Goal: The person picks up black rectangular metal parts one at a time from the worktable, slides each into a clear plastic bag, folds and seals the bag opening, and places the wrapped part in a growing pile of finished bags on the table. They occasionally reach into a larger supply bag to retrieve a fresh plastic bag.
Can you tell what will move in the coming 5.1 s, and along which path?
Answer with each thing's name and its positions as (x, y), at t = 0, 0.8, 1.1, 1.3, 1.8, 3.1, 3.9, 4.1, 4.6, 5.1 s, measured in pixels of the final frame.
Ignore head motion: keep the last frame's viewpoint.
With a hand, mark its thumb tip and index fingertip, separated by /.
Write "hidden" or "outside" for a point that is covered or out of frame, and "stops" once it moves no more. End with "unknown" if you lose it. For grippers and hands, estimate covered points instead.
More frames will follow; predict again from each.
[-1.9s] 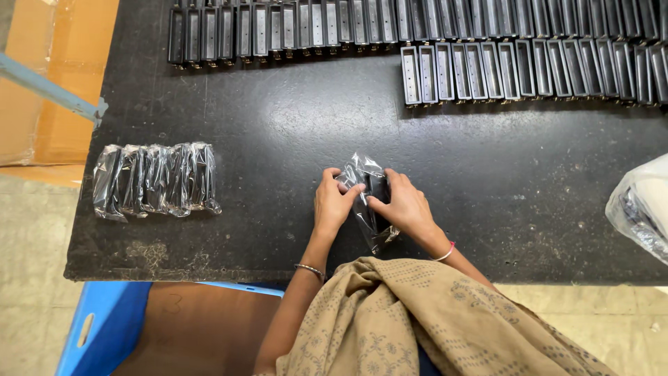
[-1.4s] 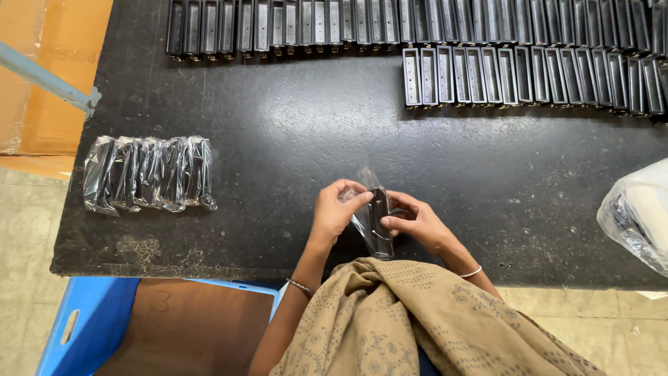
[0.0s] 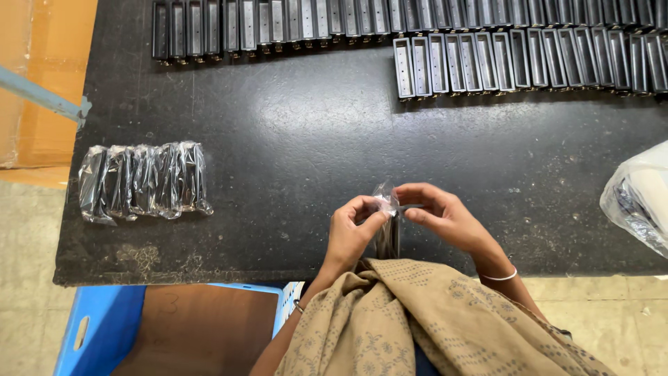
black rectangular part in clear bag: (387, 228) (392, 238) (393, 241) (394, 244) (396, 249) (392, 245) (393, 240) (376, 211) (216, 160) (225, 162)
left hand: (384, 213)/(385, 207) (390, 217)/(387, 221) (390, 216)/(390, 215) (391, 219)/(391, 219) (387, 229)/(397, 227) (387, 218)/(384, 206) (396, 238)/(391, 209) (374, 209)/(363, 178) (235, 155)/(205, 132) (274, 166)/(247, 141)
right hand: (408, 214)/(398, 192) (406, 220)/(394, 203) (404, 219)/(399, 215) (411, 222)/(403, 221) (402, 226)/(389, 208) (403, 230)/(391, 212) (408, 224)/(405, 221) (417, 208)/(405, 188) (407, 217)/(395, 207) (430, 228)/(417, 219)

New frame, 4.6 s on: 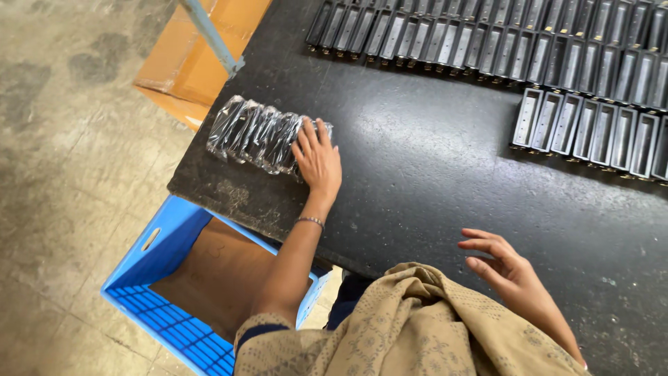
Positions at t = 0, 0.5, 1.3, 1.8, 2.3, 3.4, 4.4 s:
left hand: (332, 148)/(318, 121) (362, 169)/(350, 139) (501, 275)/(506, 259) (530, 287)/(534, 273) (552, 298)/(556, 284) outside outside
right hand: (472, 261)/(462, 247) (489, 281)/(479, 268) outside outside outside outside outside

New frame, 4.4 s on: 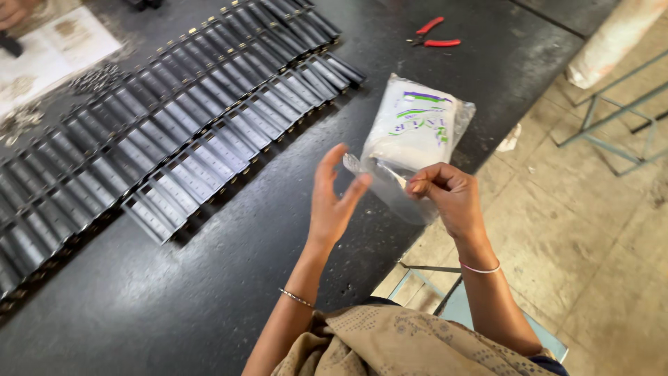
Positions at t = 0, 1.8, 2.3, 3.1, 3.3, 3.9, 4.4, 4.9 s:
small clear plastic bag: (395, 191) (275, 288) (269, 295) (255, 309) (271, 310) (265, 321) (214, 354) outside
large white printed supply bag: (415, 129) (406, 135) (402, 125) (428, 119) stops
left hand: (366, 182)/(344, 152) (237, 279)/(236, 274) unknown
right hand: (416, 181)/(416, 180) (411, 96)/(428, 86) (366, 160)/(382, 142) (264, 276)/(259, 269) (273, 253)/(271, 253) (253, 266)/(255, 265) (203, 290)/(215, 300) (146, 365)/(148, 354)

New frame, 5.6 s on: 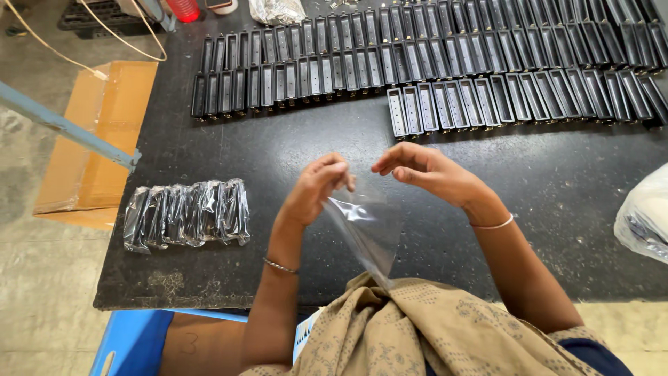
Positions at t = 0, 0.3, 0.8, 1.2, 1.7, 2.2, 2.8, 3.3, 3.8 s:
black rectangular metal part: (398, 113) (398, 113) (398, 113) (398, 113) (398, 113) (398, 113) (393, 108) (404, 149) (381, 201)
small clear plastic bag: (367, 230) (358, 204) (352, 198) (337, 182) (354, 166) (355, 171) (304, 162) (304, 161) (338, 177)
left hand: (341, 165)/(343, 174) (333, 153)/(332, 162) (336, 164)/(335, 169) (348, 130)/(339, 125) (348, 169)/(347, 162) (370, 196)/(372, 182) (333, 171)/(337, 170) (335, 172)/(339, 155) (373, 187)/(381, 162)
right hand: (395, 180)/(382, 174) (380, 185)/(378, 189) (376, 192)/(374, 203) (356, 193)/(352, 187) (366, 205)/(362, 191) (359, 200)/(353, 179) (387, 135)/(395, 119) (406, 161)/(412, 160) (410, 200)/(407, 201)

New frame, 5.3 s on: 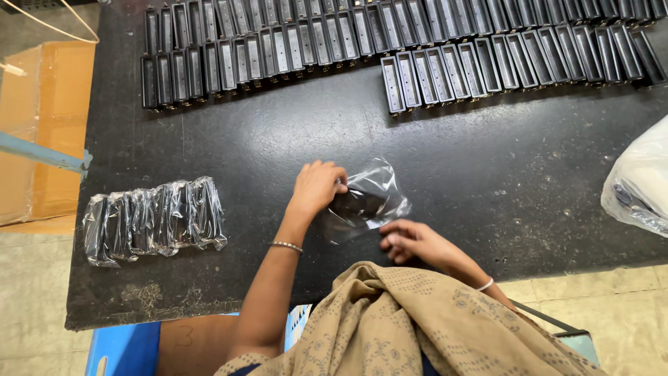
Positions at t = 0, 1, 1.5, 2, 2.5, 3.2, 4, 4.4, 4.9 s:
black rectangular metal part: (360, 203) (342, 204) (330, 203) (339, 202) (346, 210) (348, 239) (359, 252) (359, 254) (358, 258)
small clear plastic bag: (365, 201) (362, 200) (350, 205) (345, 204) (353, 210) (355, 232) (362, 239) (364, 244) (365, 248)
left hand: (345, 190)/(342, 184) (334, 170)/(332, 174) (311, 185)/(308, 182) (313, 176)/(305, 178) (337, 185)/(333, 186) (347, 205)/(339, 205) (360, 225)/(354, 206) (361, 226)/(353, 207) (359, 238)/(360, 227)
right hand: (393, 239)/(384, 234) (375, 169)/(372, 161) (333, 167)/(320, 179) (353, 153)/(340, 156) (357, 178)/(362, 176) (362, 212)/(355, 197) (373, 226)/(360, 210) (373, 236)/(358, 219) (381, 240)/(369, 224)

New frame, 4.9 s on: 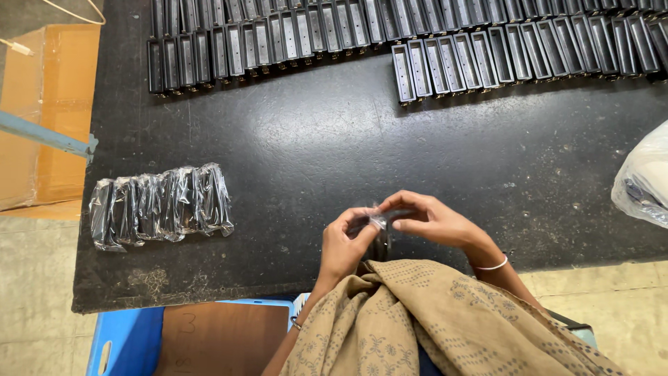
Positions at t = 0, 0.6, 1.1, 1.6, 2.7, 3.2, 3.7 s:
small clear plastic bag: (379, 234) (378, 239) (373, 239) (376, 244) (378, 250) (378, 246) (370, 244)
left hand: (374, 224)/(374, 213) (374, 227)/(373, 229) (369, 222)/(360, 221) (362, 231)/(375, 223) (374, 236)/(362, 229) (374, 227)/(365, 219) (367, 223)/(368, 217)
right hand: (396, 227)/(384, 210) (387, 232)/(374, 212) (385, 224)/(381, 223) (393, 224)/(383, 220) (384, 234)/(373, 224) (383, 227)/(378, 220) (383, 233)/(376, 225)

